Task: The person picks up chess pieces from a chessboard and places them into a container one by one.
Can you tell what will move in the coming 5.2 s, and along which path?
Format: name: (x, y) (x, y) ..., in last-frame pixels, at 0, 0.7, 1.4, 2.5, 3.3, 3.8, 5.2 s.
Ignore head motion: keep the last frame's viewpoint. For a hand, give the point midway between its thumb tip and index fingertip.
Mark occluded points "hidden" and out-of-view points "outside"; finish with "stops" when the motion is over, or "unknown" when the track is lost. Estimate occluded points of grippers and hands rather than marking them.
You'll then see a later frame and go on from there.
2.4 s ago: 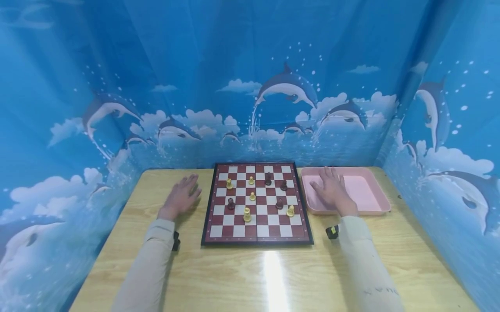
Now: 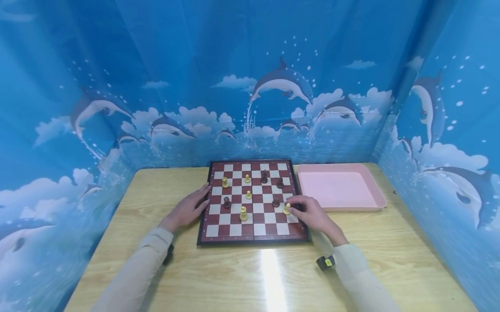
cream chess pawn: (287, 209) (287, 208) (291, 199) (309, 179) (314, 174) stops
right hand: (287, 207) (286, 205) (291, 194) (310, 175) (315, 170) (317, 170) (313, 166)

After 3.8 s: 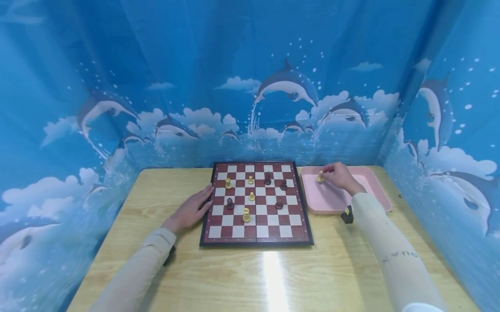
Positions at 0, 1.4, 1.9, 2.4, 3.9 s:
right hand: (321, 173) (317, 168) (307, 172) (292, 185) (279, 202)

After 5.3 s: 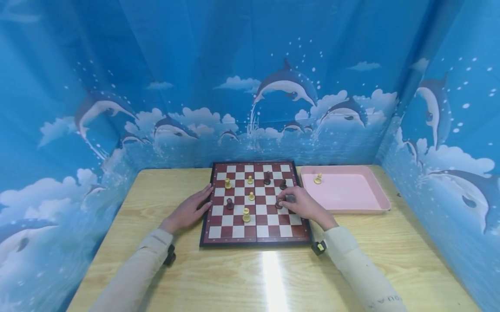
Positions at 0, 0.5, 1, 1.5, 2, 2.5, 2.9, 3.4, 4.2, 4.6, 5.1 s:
dark chess pawn: (279, 204) (279, 198) (280, 198) (288, 194) (294, 191) (306, 190) (313, 189) (320, 186) (331, 185) (334, 186) (337, 186)
right hand: (277, 202) (277, 195) (282, 193) (289, 191) (297, 189) (308, 188) (315, 185) (322, 183) (333, 182) (337, 182) (340, 182)

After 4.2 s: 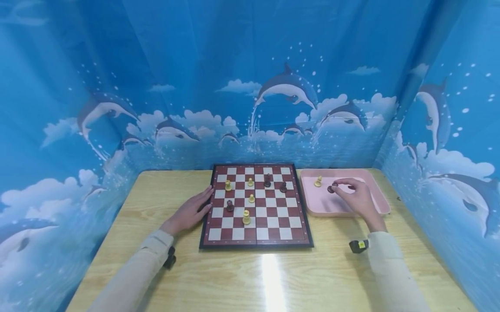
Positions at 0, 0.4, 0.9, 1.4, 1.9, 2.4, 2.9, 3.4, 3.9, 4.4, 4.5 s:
dark chess pawn: (331, 188) (334, 189) (337, 189) (339, 190) (349, 210) stops
right hand: (333, 185) (337, 185) (340, 185) (340, 186) (342, 185) (341, 186) (335, 187) (325, 188) (315, 187) (305, 183) (303, 182)

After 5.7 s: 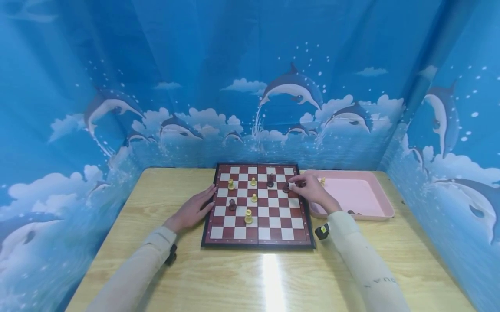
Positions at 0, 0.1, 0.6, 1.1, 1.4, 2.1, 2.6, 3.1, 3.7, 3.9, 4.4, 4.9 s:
dark chess pawn: (286, 188) (286, 188) (285, 188) (285, 188) (286, 189) (289, 186) (293, 188) (299, 189) (310, 190) (312, 190) (319, 190) (324, 191)
right hand: (289, 185) (289, 185) (287, 184) (286, 186) (287, 185) (290, 182) (295, 182) (300, 184) (310, 185) (314, 185) (321, 187) (326, 187)

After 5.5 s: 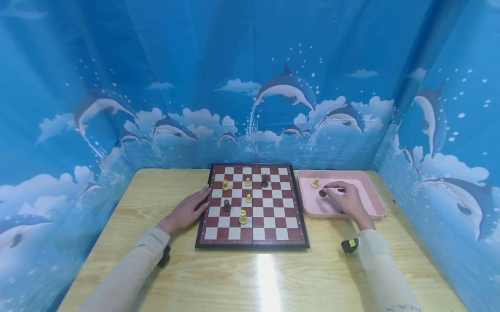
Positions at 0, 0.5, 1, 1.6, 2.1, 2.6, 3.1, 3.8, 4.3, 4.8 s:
right hand: (325, 188) (327, 189) (327, 190) (325, 187) (315, 187) (299, 185) (283, 183) (268, 178) (264, 177) (264, 174)

